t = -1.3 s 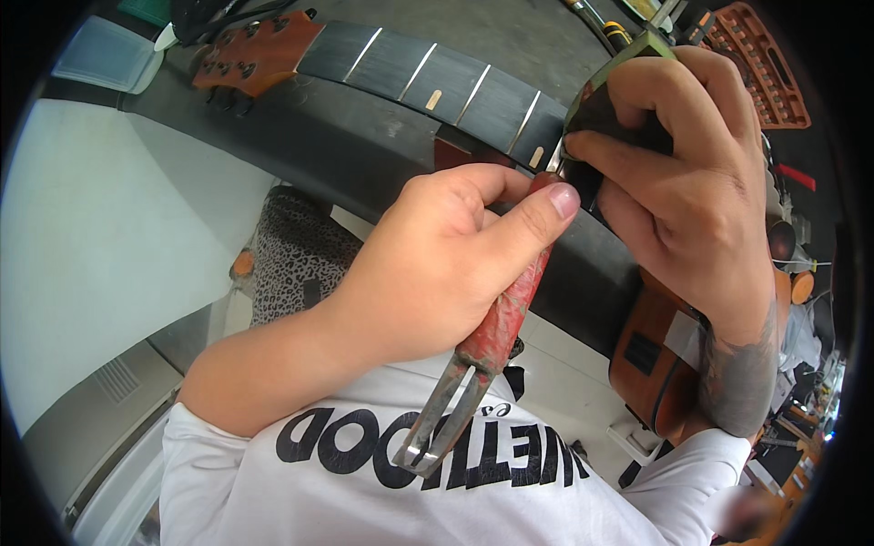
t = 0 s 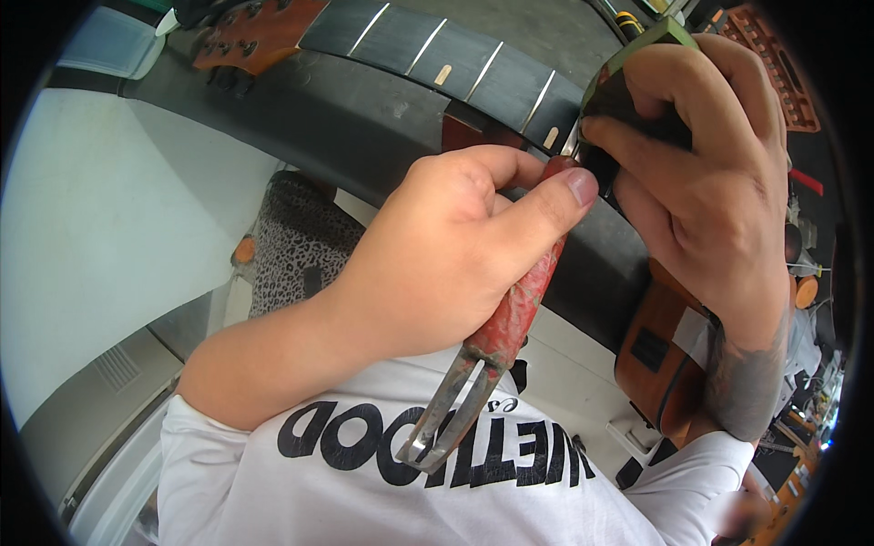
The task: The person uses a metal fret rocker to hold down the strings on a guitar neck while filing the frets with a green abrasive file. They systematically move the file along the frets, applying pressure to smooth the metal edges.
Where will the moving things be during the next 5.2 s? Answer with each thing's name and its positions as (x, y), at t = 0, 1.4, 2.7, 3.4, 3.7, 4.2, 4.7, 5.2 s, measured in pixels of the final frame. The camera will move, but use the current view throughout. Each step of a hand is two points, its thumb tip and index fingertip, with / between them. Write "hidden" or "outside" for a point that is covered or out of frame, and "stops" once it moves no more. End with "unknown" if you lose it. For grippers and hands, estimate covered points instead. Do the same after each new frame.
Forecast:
red-handled metal fret guard: (520, 295) (517, 291) (520, 282) (520, 307) (520, 305) (522, 307) stops
green abrasive sanding block: (631, 89) (649, 64) (633, 74) (635, 97) (623, 116) (614, 137) (625, 111) (614, 128)
left hand: (585, 175)/(573, 219) (571, 180)/(564, 213) (569, 175)/(564, 209) (562, 216)/(550, 231) (560, 218)/(553, 236) (564, 220)/(551, 235) (570, 218)/(557, 237) (571, 215)/(558, 243)
right hand: (654, 163)/(625, 113) (664, 148)/(638, 97) (640, 161)/(616, 112) (638, 179)/(610, 126) (638, 194)/(601, 145) stops

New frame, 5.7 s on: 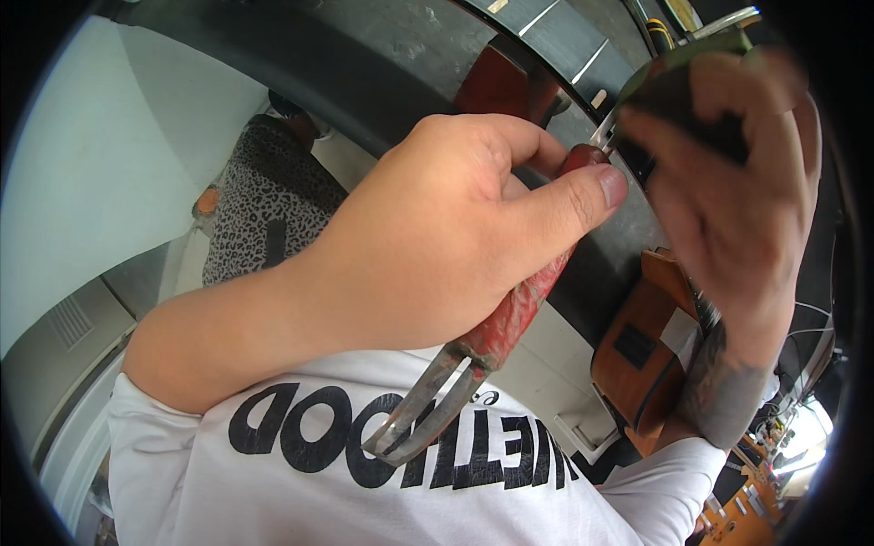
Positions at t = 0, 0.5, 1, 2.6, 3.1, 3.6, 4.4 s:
red-handled metal fret guard: (531, 287) (529, 291) (526, 283) (526, 288) (523, 283) (566, 299) (574, 285)
green abrasive sanding block: (672, 96) (669, 101) (673, 90) (690, 91) (735, 72) hidden (760, 115)
left hand: (608, 188)/(579, 219) (606, 185)/(578, 212) (605, 180)/(575, 208) (605, 179)/(578, 211) (606, 176)/(577, 205) (642, 197)/(612, 220) (642, 193)/(616, 220)
right hand: (677, 182)/(653, 118) (686, 175)/(659, 110) (679, 174)/(656, 114) (677, 156)/(657, 100) (717, 133)/(706, 74) (792, 162)/(797, 117) (755, 173)/(750, 124)

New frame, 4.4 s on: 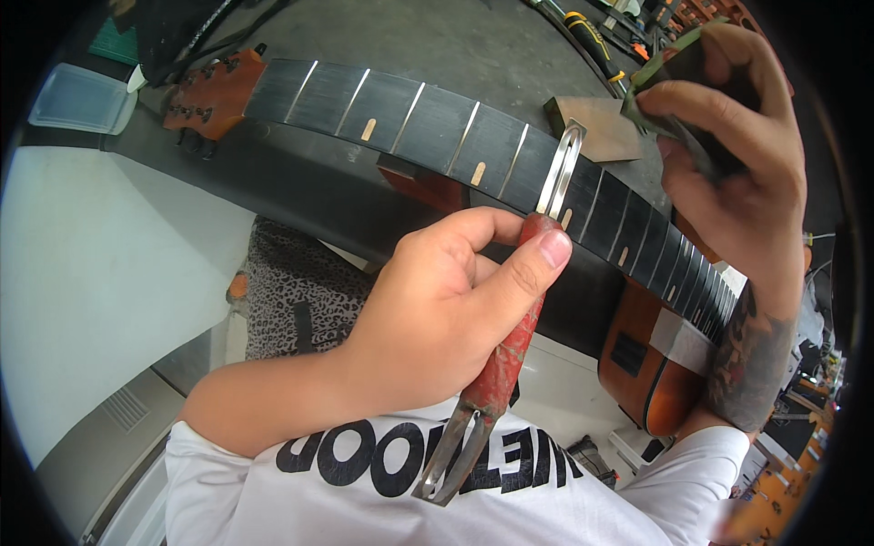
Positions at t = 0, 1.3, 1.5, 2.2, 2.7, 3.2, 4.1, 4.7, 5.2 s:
red-handled metal fret guard: (515, 333) (529, 327) (526, 328) (524, 330) (526, 332) (533, 331) (534, 334) (532, 331) (526, 334)
green abrasive sanding block: (683, 82) (615, 116) (614, 108) (612, 119) (618, 128) (620, 131) (616, 131) (618, 119) (611, 140)
left hand: (555, 238)/(556, 260) (561, 227)/(561, 260) (563, 226)/(561, 256) (563, 225)/(557, 256) (565, 226)/(559, 257) (570, 227)/(564, 258) (572, 224)/(568, 258) (570, 227)/(567, 256) (567, 232)/(564, 258)
right hand: (700, 149)/(672, 102) (635, 191)/(606, 144) (633, 198)/(608, 151) (641, 200)/(619, 151) (646, 202)/(624, 153) (650, 204)/(630, 155) (647, 210)/(627, 163) (643, 214)/(620, 166) (635, 223)/(612, 178)

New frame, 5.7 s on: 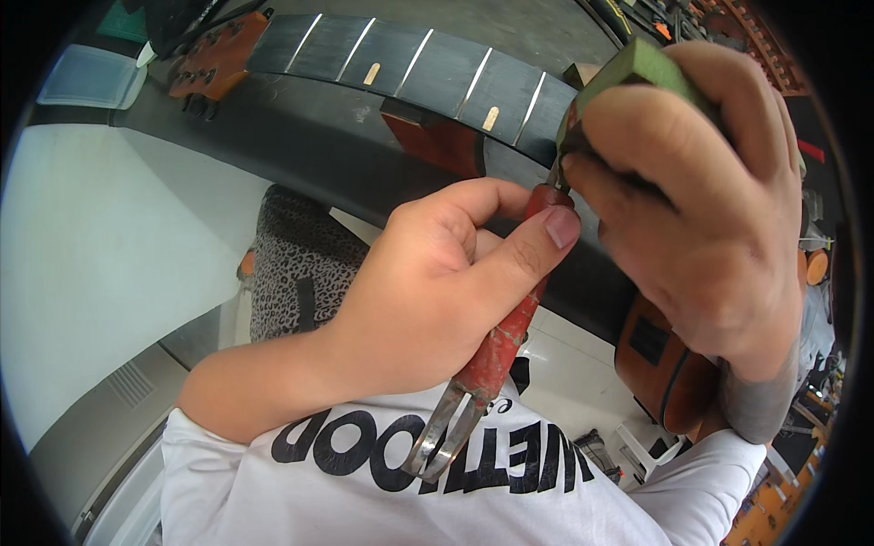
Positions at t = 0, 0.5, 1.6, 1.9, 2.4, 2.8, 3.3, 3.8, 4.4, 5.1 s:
green abrasive sanding block: (617, 96) (615, 93) (608, 86) (602, 117) (611, 74) (614, 71) (610, 100) (610, 70) (595, 82) (601, 67)
left hand: (558, 211)/(558, 231) (549, 226)/(549, 238) (565, 225)/(549, 243) (566, 220)/(548, 239) (558, 217)/(547, 240) (564, 215)/(552, 238) (564, 216)/(545, 241) stops
right hand: (644, 195)/(617, 144) (642, 204)/(605, 139) (639, 194)/(588, 142) (642, 185)/(589, 133) (642, 165)/(593, 113) (648, 168)/(601, 113) (655, 162)/(603, 108) (653, 158)/(603, 109) (636, 170)/(594, 124) (637, 151)/(594, 106)

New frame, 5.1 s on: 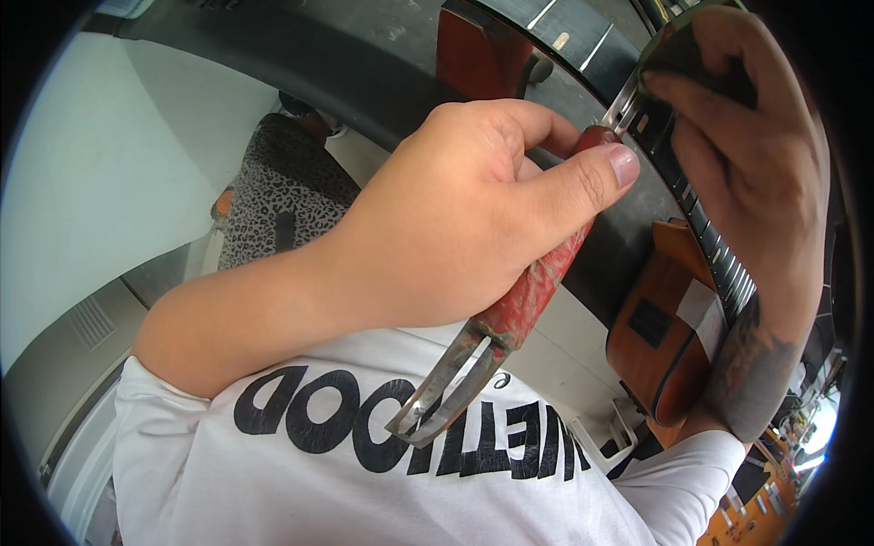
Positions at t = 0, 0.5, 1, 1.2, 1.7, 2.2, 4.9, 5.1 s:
red-handled metal fret guard: (552, 262) (548, 263) (545, 260) (544, 261) (543, 259) (546, 260) (470, 254) (539, 271)
green abrasive sanding block: (683, 57) (676, 66) (662, 77) (662, 73) (667, 75) (678, 61) (760, 56) hidden
left hand: (628, 165)/(594, 195) (620, 162)/(591, 192) (617, 159)/(590, 194) (615, 157)/(592, 192) (623, 157)/(593, 197) (620, 162)/(593, 197) (550, 129)/(519, 151) (619, 184)/(596, 199)
right hand: (695, 140)/(671, 87) (697, 150)/(673, 96) (694, 157)/(674, 105) stops

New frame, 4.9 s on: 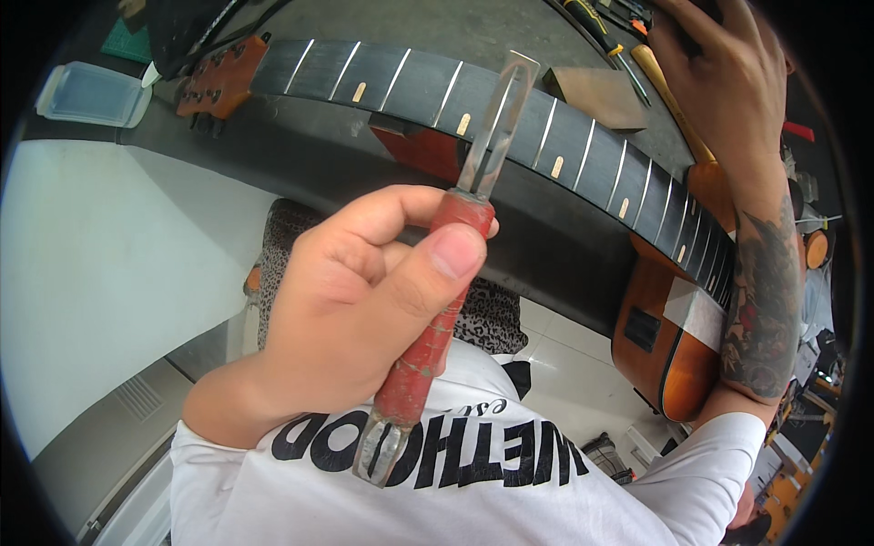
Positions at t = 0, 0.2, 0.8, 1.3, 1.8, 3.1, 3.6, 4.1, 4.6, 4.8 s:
red-handled metal fret guard: (432, 325) (495, 323) (547, 304) (558, 301) (558, 300) (562, 296) stops
green abrasive sanding block: (683, 20) (688, 13) (709, 36) (662, 73) (635, 94) (625, 95) (625, 108) (621, 87) (620, 85) (629, 88)
left hand: (458, 226)/(466, 226) (539, 240)/(544, 244) (583, 220)/(576, 234) (589, 199)/(578, 240) (594, 191)/(581, 236) (597, 179)/(578, 233) (601, 174)/(582, 233) (596, 175)/(580, 233) (593, 178)/(572, 233) (599, 181)/(580, 235)
right hand: (694, 38)/(683, 10) (684, 36)/(672, 8) (708, 45)/(694, 11) (680, 157)/(648, 105) (660, 179)/(632, 125) (659, 180)/(633, 132) (662, 186)/(634, 138) (652, 175)/(624, 132) (651, 170)/(621, 130) (655, 177)/(628, 137)

